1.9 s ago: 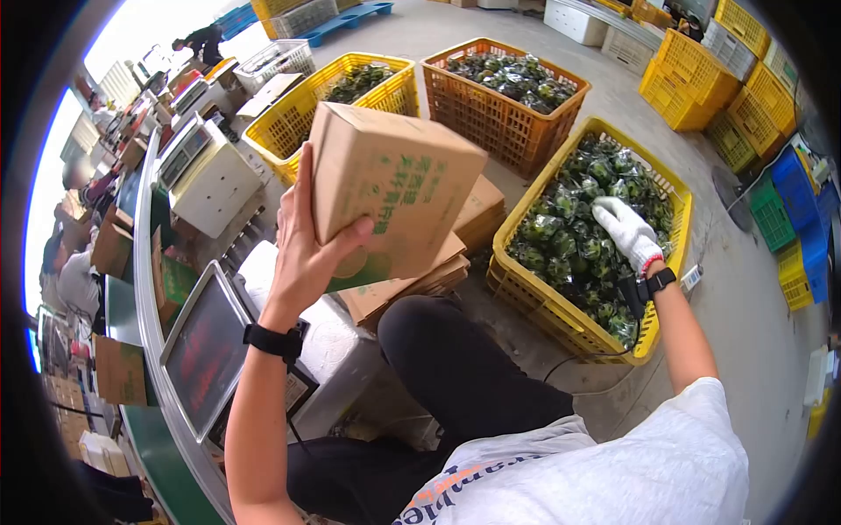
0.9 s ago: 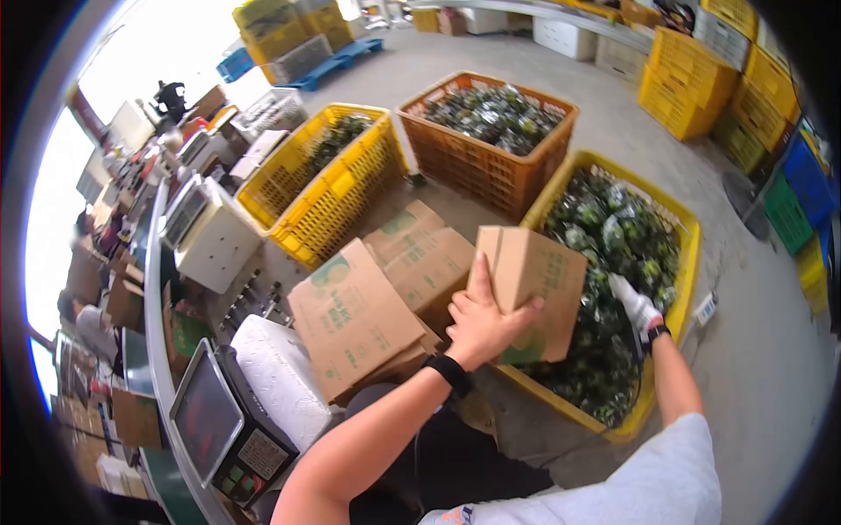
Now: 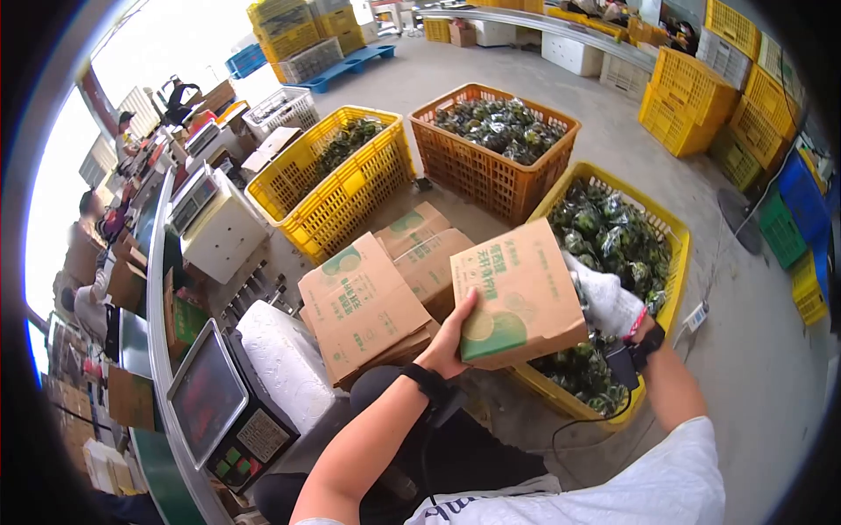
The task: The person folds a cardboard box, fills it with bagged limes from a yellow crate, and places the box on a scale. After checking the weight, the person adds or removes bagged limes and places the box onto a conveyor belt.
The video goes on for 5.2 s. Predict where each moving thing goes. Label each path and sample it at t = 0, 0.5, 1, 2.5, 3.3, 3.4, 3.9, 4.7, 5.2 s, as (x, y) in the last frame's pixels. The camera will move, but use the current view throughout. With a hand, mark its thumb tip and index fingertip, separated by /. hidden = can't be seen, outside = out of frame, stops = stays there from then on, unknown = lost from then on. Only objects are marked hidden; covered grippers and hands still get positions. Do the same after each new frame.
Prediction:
brown cardboard box with green print: (518, 295) (468, 284) (380, 320) (183, 379) stops
bunch of bagged limes: (573, 289) (447, 300) (355, 337) hidden hidden hidden hidden hidden hidden
left hand: (472, 288)/(501, 300) (376, 315)/(416, 311) (308, 358)/(347, 344) (206, 410)/(226, 404) (152, 393)/(145, 392) (153, 390)/(146, 387) (164, 398)/(149, 393) (151, 422)/(146, 411) (162, 411)/(159, 390)
right hand: (573, 300)/(552, 266) (529, 293)/(548, 251) (500, 331)/(500, 292) (167, 403)/(160, 387) (374, 259)/(381, 240) (455, 256)/(467, 241) (504, 300)/(522, 271) (522, 313)/(537, 292) (564, 342)/(564, 329)

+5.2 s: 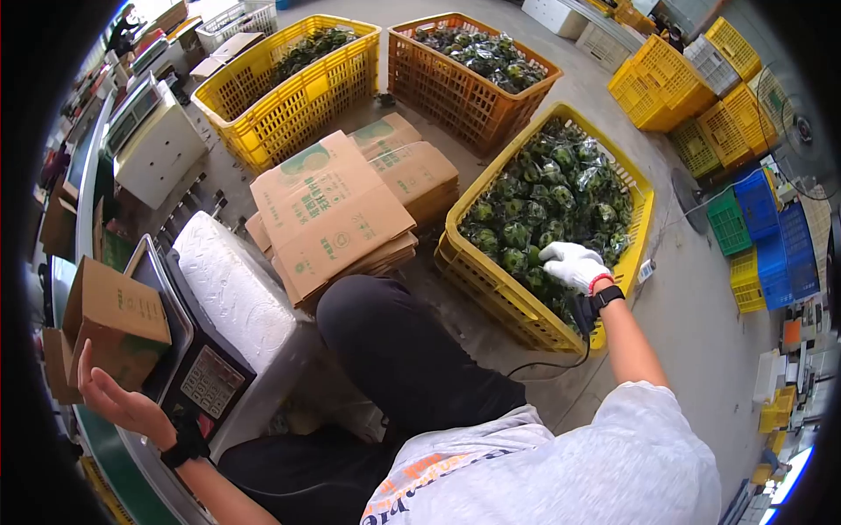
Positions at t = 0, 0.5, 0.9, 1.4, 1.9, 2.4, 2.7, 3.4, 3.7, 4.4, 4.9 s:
brown cardboard box with green print: (118, 325) (118, 325) (118, 325) (118, 325) (118, 325) (118, 325) (118, 325) (117, 345) (113, 361) (112, 346) (112, 346)
green lime: hidden hidden (543, 218) (56, 298) hidden hidden hidden (90, 422) (229, 362) (555, 221) (587, 243)
left hand: (93, 373)/(86, 341) (100, 361)/(92, 332) (95, 366)/(90, 337) (141, 354)/(140, 356) (135, 371)/(141, 372) (132, 377)/(136, 373) (107, 394)/(114, 389) (99, 427)/(79, 416) (98, 421)/(79, 409) (77, 385)/(74, 371) (85, 399)/(77, 384)
right hand: (550, 266)/(546, 254) (529, 264)/(552, 264) (550, 203)/(534, 216) (61, 293)/(65, 270) (56, 281)/(62, 268) (83, 271)/(86, 258) (85, 312)/(73, 279) (102, 392)/(82, 387) (100, 367)/(98, 361) (553, 238)/(551, 208) (480, 222)/(495, 208)

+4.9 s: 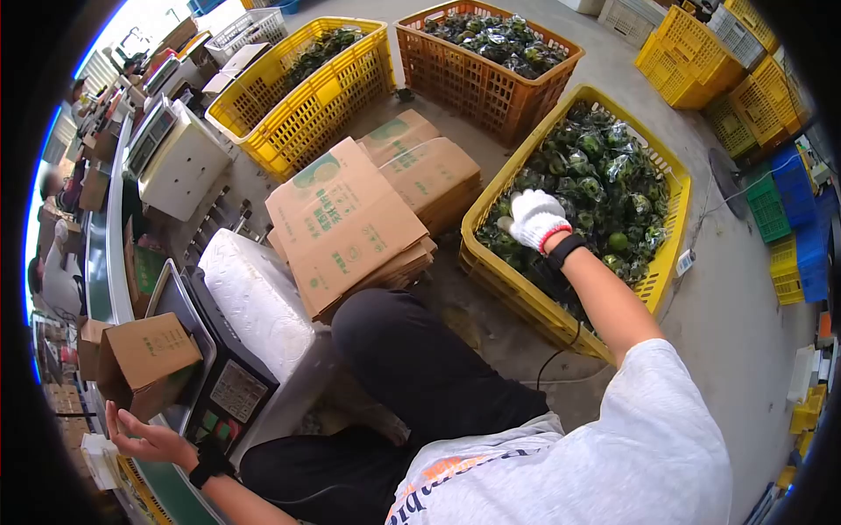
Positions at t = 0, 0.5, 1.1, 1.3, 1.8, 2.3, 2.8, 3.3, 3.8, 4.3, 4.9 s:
lime in a clear bag: (510, 214) (549, 201) (168, 281) (89, 384) (125, 419) (125, 419) (125, 419) (125, 419) (122, 397) (121, 404) hidden
left hand: (117, 415)/(109, 402) (136, 405)/(126, 391) (177, 401)/(165, 402) (191, 397)/(184, 399) (176, 421)/(170, 427) (178, 419)/(175, 426) (173, 431)/(170, 435) (111, 430)/(111, 419) (122, 398)/(136, 380) (128, 384)/(135, 367) (141, 403)/(138, 388)
right hand: (501, 223)/(517, 206) (561, 186)/(550, 179) (138, 268)/(137, 256) (80, 388)/(75, 370) (75, 389)/(74, 373) (82, 372)/(82, 362) (91, 401)/(91, 401) (135, 399)/(134, 398) (80, 389)/(71, 379) (131, 360)/(117, 317) (126, 351)/(113, 329)

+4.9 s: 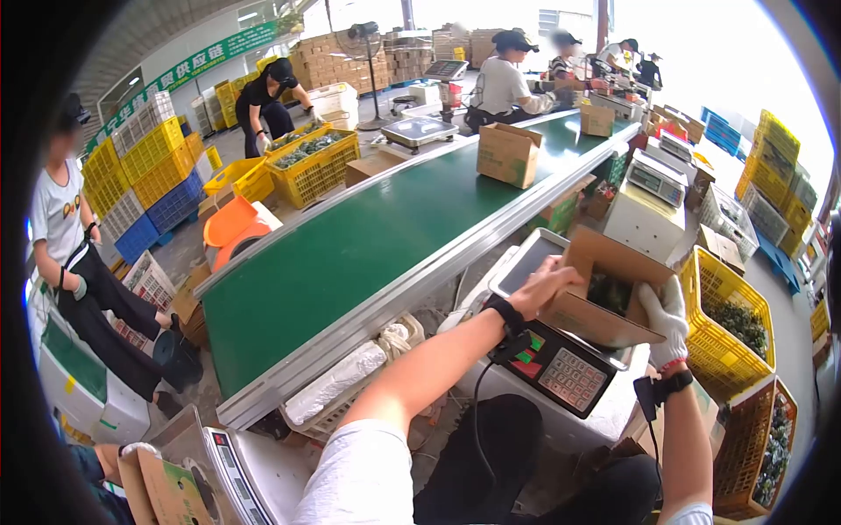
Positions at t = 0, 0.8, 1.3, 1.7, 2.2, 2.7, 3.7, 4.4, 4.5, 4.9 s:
brown cardboard box with green print: (608, 291) (361, 218) (361, 228) stops
brown cardboard box with green print: (696, 427) (677, 420) (677, 419) (699, 418) (718, 418) (720, 405) (722, 417) (722, 412) (722, 411) (724, 418)
bunch of bagged limes: (607, 290) (354, 208) (376, 213) (376, 213) (376, 213) (376, 213) hidden hidden hidden hidden
left hand: (575, 277)/(568, 262) (357, 214)/(328, 262) (631, 377)/(631, 360) (679, 418)/(667, 387) (727, 377)/(706, 339) (727, 378)/(711, 332) (711, 405)/(703, 381) (718, 398)/(704, 378) (717, 398)/(701, 377) (709, 404)/(700, 377)
right hand: (646, 289)/(651, 268) (683, 442)/(706, 438) (692, 437)/(720, 424) (726, 432)/(734, 429) (727, 411)/(725, 402) (741, 381)/(741, 388) (746, 425)/(753, 405) (737, 437)/(748, 402) (735, 436)/(746, 405) (732, 433)/(741, 418)

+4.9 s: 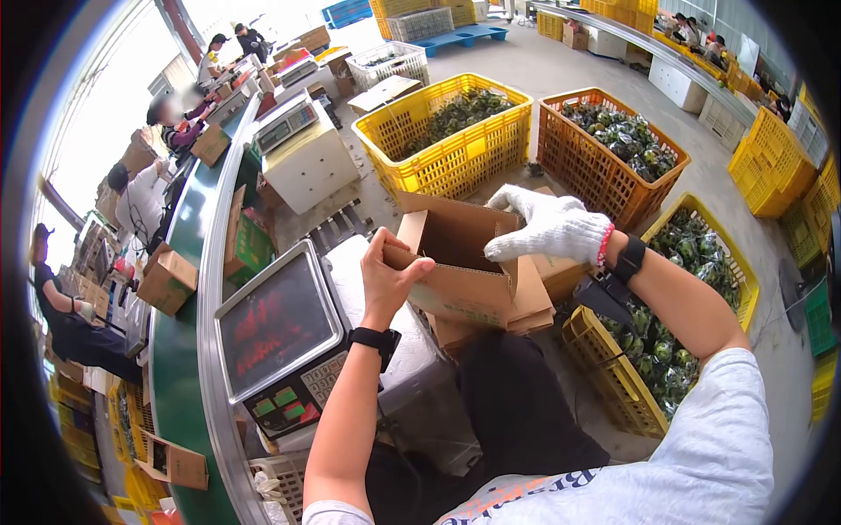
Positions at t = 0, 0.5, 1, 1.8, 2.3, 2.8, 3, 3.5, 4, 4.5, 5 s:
brown cardboard box with green print: (457, 260) (467, 262) (459, 279) (517, 250) (674, 287) (663, 291) (663, 296) (638, 277) (608, 258) (302, 274) (249, 313)
bunch of bagged limes: hidden hidden hidden hidden (677, 357) (660, 355) (666, 354) (694, 303) (603, 269) (303, 271) hidden
left hand: (437, 258)/(398, 254) (455, 287)/(453, 281) (449, 275)/(412, 237) (497, 285)/(490, 197) (684, 295)/(672, 241) (672, 284)/(639, 245) (667, 290)/(635, 249) (608, 256)/(622, 274) (558, 280)/(605, 283) (304, 329)/(344, 296) (249, 349)/(270, 319)
right hand: (492, 253)/(498, 212) (514, 239)/(505, 221) (508, 268)/(476, 243) (684, 313)/(699, 309) (687, 334)/(693, 336) (674, 334)/(663, 325) (681, 323)/(668, 314) (689, 233)/(665, 235) (762, 233)/(745, 206) (634, 320)/(649, 289) (229, 325)/(229, 268)

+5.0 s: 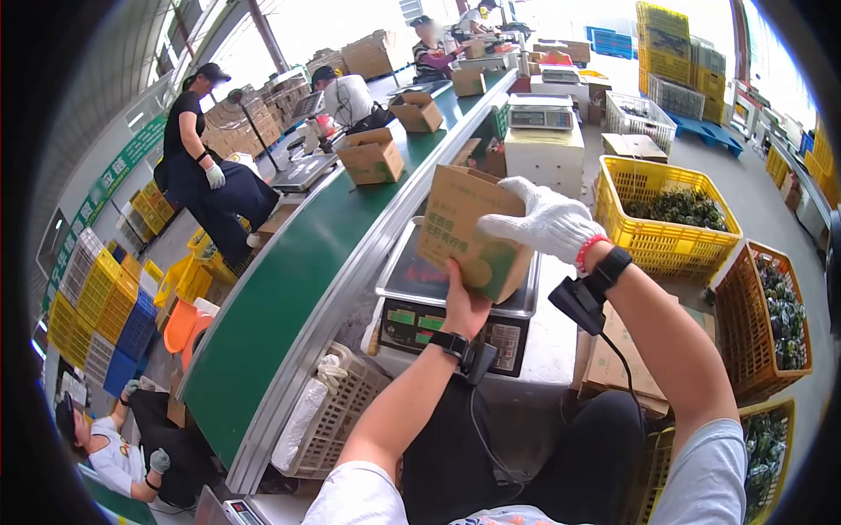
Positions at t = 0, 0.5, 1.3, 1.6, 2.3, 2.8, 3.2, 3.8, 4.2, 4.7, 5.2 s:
lime in a clear bag: hidden hidden hidden hidden (680, 304) (577, 216) (729, 322) hidden hidden hidden hidden
left hand: (447, 258)/(477, 251) (466, 234)/(458, 217) (559, 244)/(536, 213) (589, 296)/(579, 277) (579, 294)/(570, 286) (561, 294)/(551, 292) (564, 293)/(558, 291) (583, 330)/(584, 328) (570, 309)/(568, 310) (573, 326)/(572, 328) (575, 331)/(574, 333)
right hand: (490, 227)/(508, 188) (501, 258)/(489, 231) (694, 436)/(720, 430) (699, 433)/(711, 421) (695, 277)/(679, 269) (590, 217)/(562, 186) (731, 328)/(737, 294) (703, 473)/(716, 461) (705, 481)/(718, 463) (688, 493)/(696, 471) (680, 465)/(691, 456)

